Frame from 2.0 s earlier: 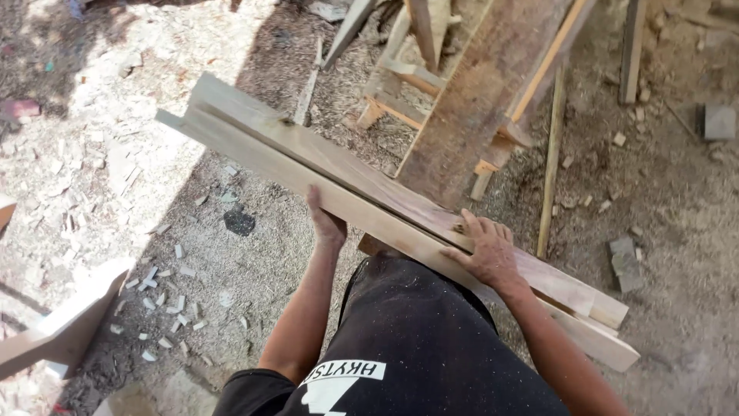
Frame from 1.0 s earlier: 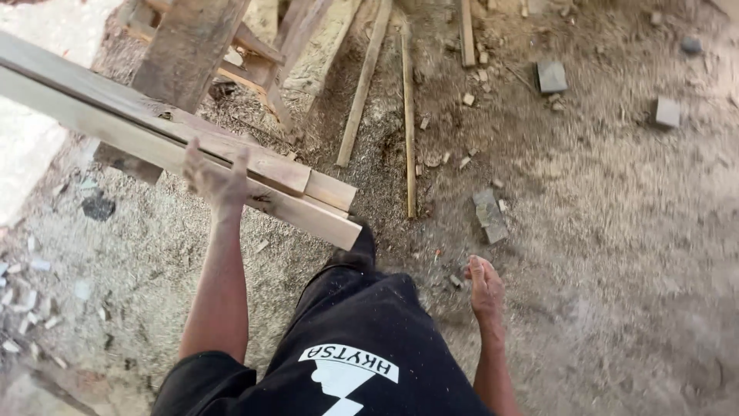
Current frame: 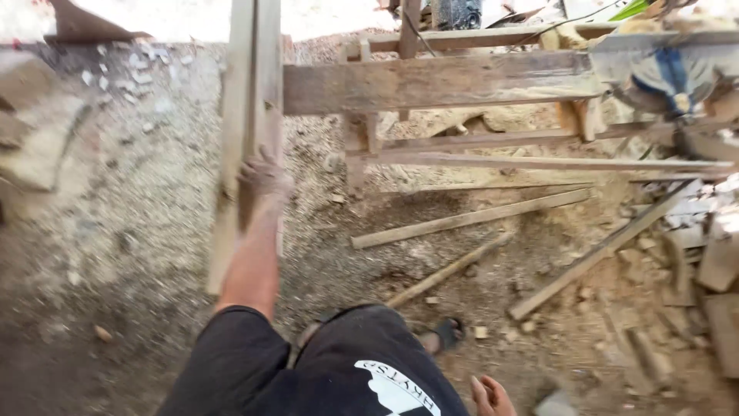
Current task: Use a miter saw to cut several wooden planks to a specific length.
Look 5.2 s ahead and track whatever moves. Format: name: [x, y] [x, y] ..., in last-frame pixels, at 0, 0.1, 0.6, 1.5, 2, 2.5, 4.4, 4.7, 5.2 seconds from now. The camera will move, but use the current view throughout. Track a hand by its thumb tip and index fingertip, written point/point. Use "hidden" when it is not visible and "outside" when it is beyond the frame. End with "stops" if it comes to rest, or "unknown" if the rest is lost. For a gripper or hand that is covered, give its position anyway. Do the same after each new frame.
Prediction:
pinkish knotted wooden plank: [266, 98] [283, 97] [406, 129] [692, 47] outside [655, 83] [542, 43] stops
left hand: [277, 175]/[258, 141] [290, 179]/[262, 150] [397, 293]/[370, 266] unknown
right hand: [476, 376]/[485, 376] [512, 372]/[520, 370] [646, 227]/[630, 220] [662, 61]/[654, 80] outside [729, 60]/[717, 67] unknown

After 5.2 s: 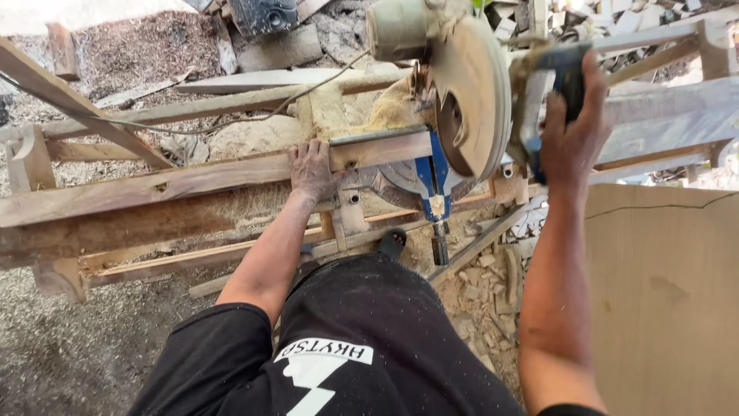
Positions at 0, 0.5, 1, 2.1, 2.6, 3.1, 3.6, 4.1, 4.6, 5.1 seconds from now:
pinkish knotted wooden plank: [219, 177] [226, 172] [230, 172] [234, 170] [222, 185] [339, 180] [444, 138] [527, 130] [575, 122] [595, 113]
miter saw head with blade and handle: [468, 92] [465, 116] [462, 124] [471, 102] [475, 29] stops
left hand: [348, 174]/[324, 145] [351, 173]/[327, 143] [350, 173]/[328, 141] [353, 172]/[328, 140] [267, 198]/[249, 166] [351, 197]/[331, 165] [290, 187]/[256, 176] [361, 184]/[358, 171] [399, 184]/[395, 152] [419, 181]/[417, 146]
right hand: [563, 97]/[591, 58] [539, 155]/[574, 135] [537, 165]/[568, 152] [548, 143]/[582, 123] [559, 97]/[545, 105] [464, 171]/[453, 172] [435, 172]/[433, 162] [484, 165]/[489, 144] [491, 160]/[506, 139] [567, 124]/[569, 107]

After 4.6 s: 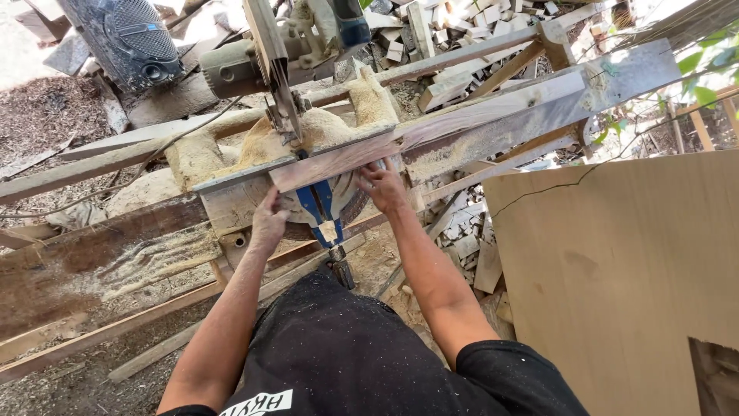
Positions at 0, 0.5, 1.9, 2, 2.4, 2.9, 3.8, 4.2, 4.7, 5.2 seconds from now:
pinkish knotted wooden plank: [433, 127] [439, 114] [388, 124] [388, 123] [381, 117] [384, 114] [393, 115] stops
miter saw head with blade and handle: [277, 58] [277, 58] [298, 135] [301, 137] [304, 137] [306, 139] [307, 143] stops
left hand: [283, 214]/[275, 183] [306, 207]/[298, 173] [294, 198]/[302, 173] stops
right hand: [370, 174]/[384, 152] [422, 130]/[423, 114] [372, 177]/[389, 156] [374, 180]/[392, 159] [376, 181]/[394, 163] [376, 184]/[395, 170] [377, 189]/[395, 176] [377, 191]/[393, 179] stops

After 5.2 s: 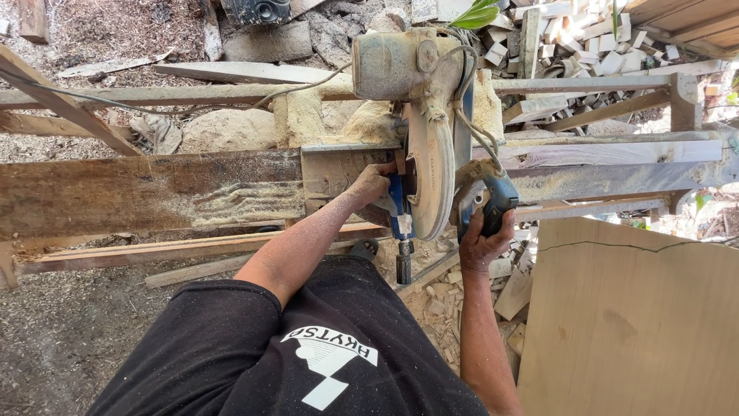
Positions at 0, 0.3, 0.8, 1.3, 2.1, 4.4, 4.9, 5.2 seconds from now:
pinkish knotted wooden plank: [560, 155] [560, 155] [563, 159] [570, 165] [566, 156] [76, 303] stops
miter saw head with blade and handle: [431, 144] [430, 143] [428, 153] [453, 68] [445, 51] stops
left hand: [383, 185]/[398, 159] [383, 185]/[396, 160] [384, 185]/[397, 165] [373, 196]/[374, 186] [258, 324]/[249, 338] outside outside outside
right hand: [482, 213]/[509, 211] [480, 213]/[509, 213] [469, 221]/[498, 224] [548, 57]/outside [494, 176]/[516, 139] outside outside/[36, 278] [119, 252]/[130, 249]

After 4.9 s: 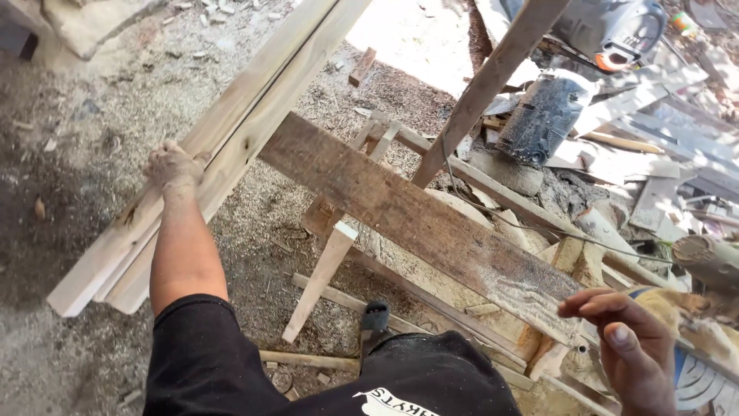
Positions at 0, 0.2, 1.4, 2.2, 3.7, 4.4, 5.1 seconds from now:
pale wooden plank with a dark knot: [219, 125] [221, 133] [422, 304] [477, 226] [496, 238] [500, 235] [506, 237]
left hand: [213, 156]/[170, 145] [217, 170]/[172, 148] [297, 278]/[298, 248] [435, 218]/[448, 195] [575, 306]/[583, 275] [581, 308]/[586, 277] [583, 308]/[587, 276]
right hand: [618, 326]/[586, 313] [626, 326]/[604, 322] [639, 367]/[625, 357] [644, 356]/[657, 350] outside outside outside

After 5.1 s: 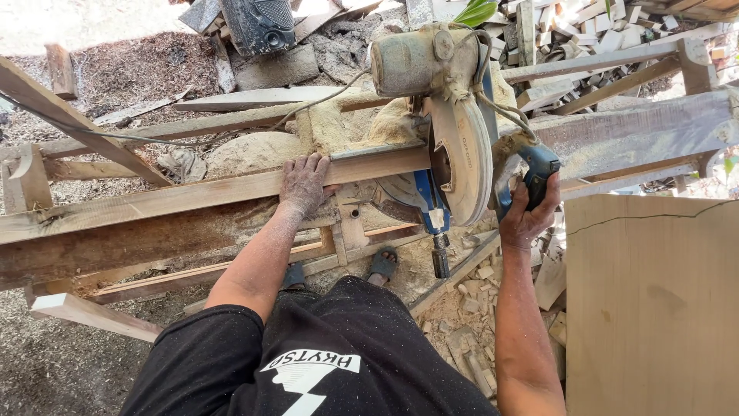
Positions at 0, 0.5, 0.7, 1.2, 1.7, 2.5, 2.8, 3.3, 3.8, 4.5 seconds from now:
pale wooden plank with a dark knot: [208, 193] [205, 194] [205, 194] [204, 193] [200, 198] [215, 217] [214, 217] [355, 190] [399, 186] [536, 149]
miter saw head with blade and handle: [460, 136] [458, 139] [457, 139] [454, 143] [467, 103] [477, 52] stops
small wooden offcut: hidden hidden hidden hidden [438, 163] [439, 184] hidden hidden hidden hidden
left hand: [340, 189]/[326, 157] [339, 188]/[325, 158] [339, 189]/[325, 156] [339, 189]/[325, 157] [339, 197]/[327, 166] [256, 236]/[255, 199] [250, 223]/[257, 201] [382, 187]/[380, 178] [204, 238]/[190, 243] [343, 194]/[341, 180]
right hand: [524, 185]/[556, 173] [520, 192]/[552, 182] [517, 194]/[551, 185] [510, 201]/[541, 193] [555, 116]/[588, 87] [435, 187]/[451, 193] [574, 130]/[614, 111] [480, 206]/[477, 202] [397, 219]/[396, 198] [461, 185]/[484, 165]

